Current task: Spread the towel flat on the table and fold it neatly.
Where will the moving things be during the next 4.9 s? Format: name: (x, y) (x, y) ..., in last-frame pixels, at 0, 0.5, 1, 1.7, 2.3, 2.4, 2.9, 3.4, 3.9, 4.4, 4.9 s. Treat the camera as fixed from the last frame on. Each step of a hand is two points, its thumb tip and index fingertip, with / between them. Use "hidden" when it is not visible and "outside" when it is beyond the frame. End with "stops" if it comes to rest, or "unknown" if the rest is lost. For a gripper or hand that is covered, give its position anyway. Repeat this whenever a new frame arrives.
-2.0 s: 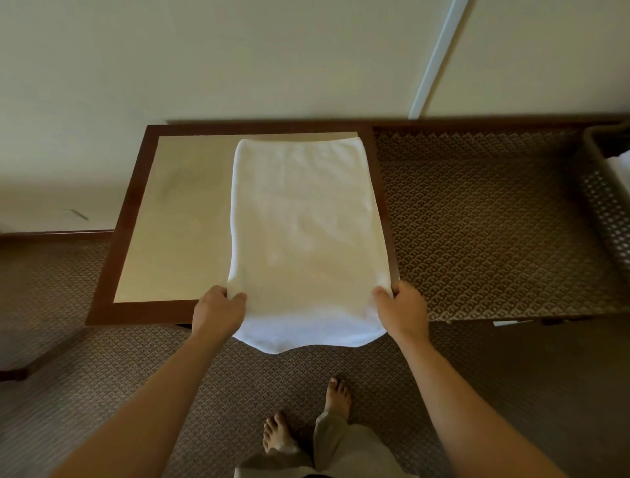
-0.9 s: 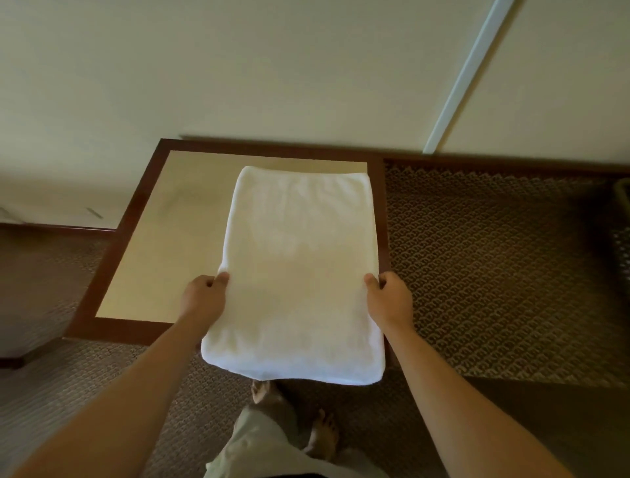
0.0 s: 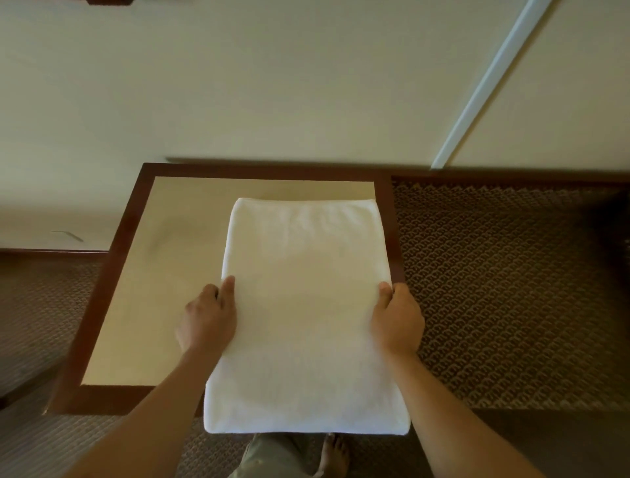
white hotel towel with gold lettering: (306, 310) (303, 312) (296, 318) (296, 305) (298, 300) (299, 299) (294, 264) (291, 259) (285, 279) (285, 279) (283, 292)
left hand: (222, 276)/(220, 306) (211, 252)/(220, 278) (209, 239)/(213, 261) (224, 201)/(221, 222) (229, 204)/(219, 206) (255, 227)/(247, 216) (265, 196)/(251, 175) (267, 154)/(249, 163) (249, 181)/(247, 170) (207, 377)/(201, 354) (166, 417)/(184, 411)
right hand: (388, 283)/(388, 298) (378, 268)/(380, 282) (379, 247)/(381, 259) (360, 216)/(370, 224) (369, 220)/(379, 206) (341, 228)/(351, 207) (324, 195)/(342, 174) (320, 157)/(338, 169) (341, 185)/(351, 172) (389, 361)/(399, 338) (364, 429)/(369, 432)

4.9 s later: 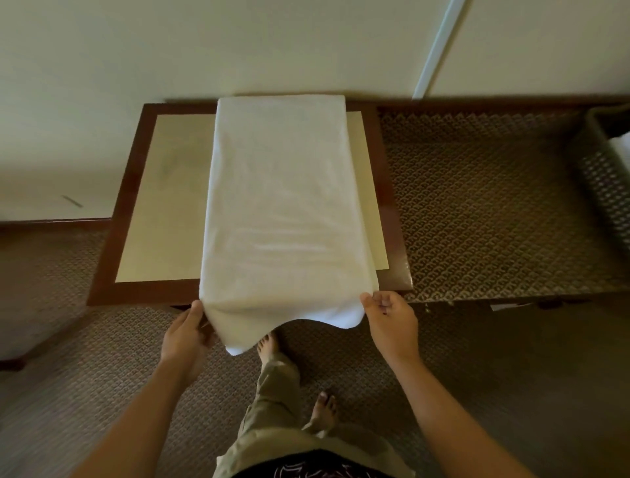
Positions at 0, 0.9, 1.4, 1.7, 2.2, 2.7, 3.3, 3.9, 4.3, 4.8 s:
white hotel towel with gold lettering: (285, 212) (288, 212) (288, 209) (287, 213) (288, 227) (287, 234) (279, 209) (283, 177) (282, 182) (281, 170)
left hand: (195, 304)/(208, 305) (205, 306)/(215, 306) (208, 304)/(213, 305) (217, 316)/(222, 315) (215, 336)/(200, 325) (201, 368)/(209, 337) (180, 272)/(189, 271) (213, 166)/(210, 172) (215, 176)/(208, 182) (212, 176)/(200, 175)
right hand: (364, 295)/(369, 299) (370, 297)/(371, 305) (370, 299)/(371, 296) (361, 309)/(361, 293) (375, 326)/(379, 329) (380, 340)/(375, 326) (377, 287)/(365, 275) (338, 164)/(343, 173) (335, 176)/(338, 179) (337, 171)/(358, 171)

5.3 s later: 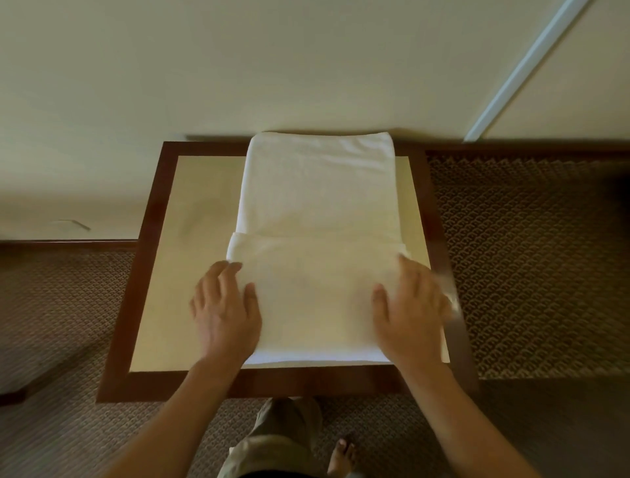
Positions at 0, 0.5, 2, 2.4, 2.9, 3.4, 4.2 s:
white hotel towel with gold lettering: (323, 246) (320, 246) (338, 346) (350, 385) (336, 300) (332, 265) (330, 337)
left hand: (249, 287)/(239, 267) (239, 268)/(224, 240) (229, 446)/(235, 423) (199, 402)/(209, 397) (233, 227)/(244, 246) (278, 206)/(263, 186) (276, 355)/(281, 368)
right hand: (378, 284)/(400, 256) (407, 261)/(427, 239) (432, 466)/(429, 426) (474, 427)/(476, 395) (433, 251)/(438, 244) (417, 226)/(426, 232) (390, 368)/(407, 381)

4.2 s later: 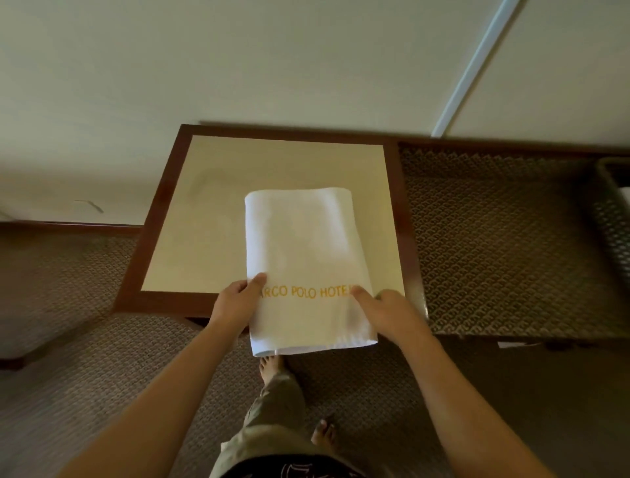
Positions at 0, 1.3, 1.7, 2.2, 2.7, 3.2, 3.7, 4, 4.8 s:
white hotel towel with gold lettering: (307, 268) (307, 272) (308, 269) (304, 255) (306, 237) (323, 233) (456, 257) (623, 342) outside
left hand: (262, 273)/(265, 289) (253, 234)/(259, 259) (265, 228)/(250, 235) (273, 183)/(253, 197) (275, 222)/(258, 223) (300, 205)/(282, 200) (446, 222)/(425, 206) (621, 296)/(593, 272) outside
right hand: (352, 286)/(368, 307) (353, 238)/(358, 263) (344, 229)/(359, 244) (341, 194)/(356, 209) (324, 216)/(339, 234) (345, 219)/(348, 225) (499, 264)/(499, 260) outside outside

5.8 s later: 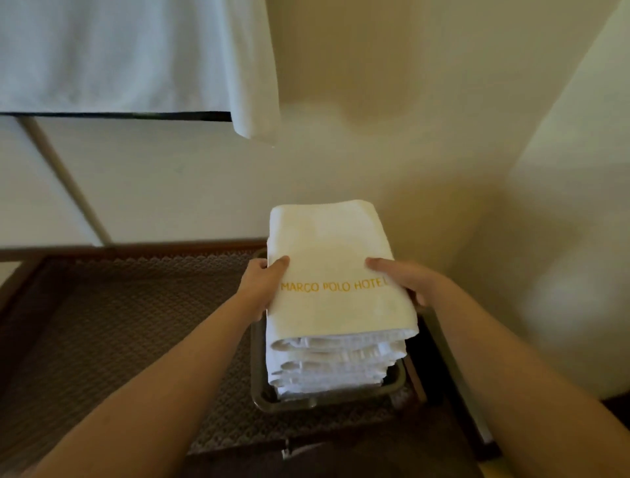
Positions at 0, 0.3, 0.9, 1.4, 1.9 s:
left hand: (287, 254)/(280, 269) (296, 289)/(275, 290) (300, 287)/(268, 271) (316, 236)/(299, 218) (317, 241)/(301, 224)
right hand: (365, 261)/(366, 276) (374, 285)/(371, 294) (376, 276)/(393, 284) (342, 232)/(357, 213) (342, 238)/(355, 222)

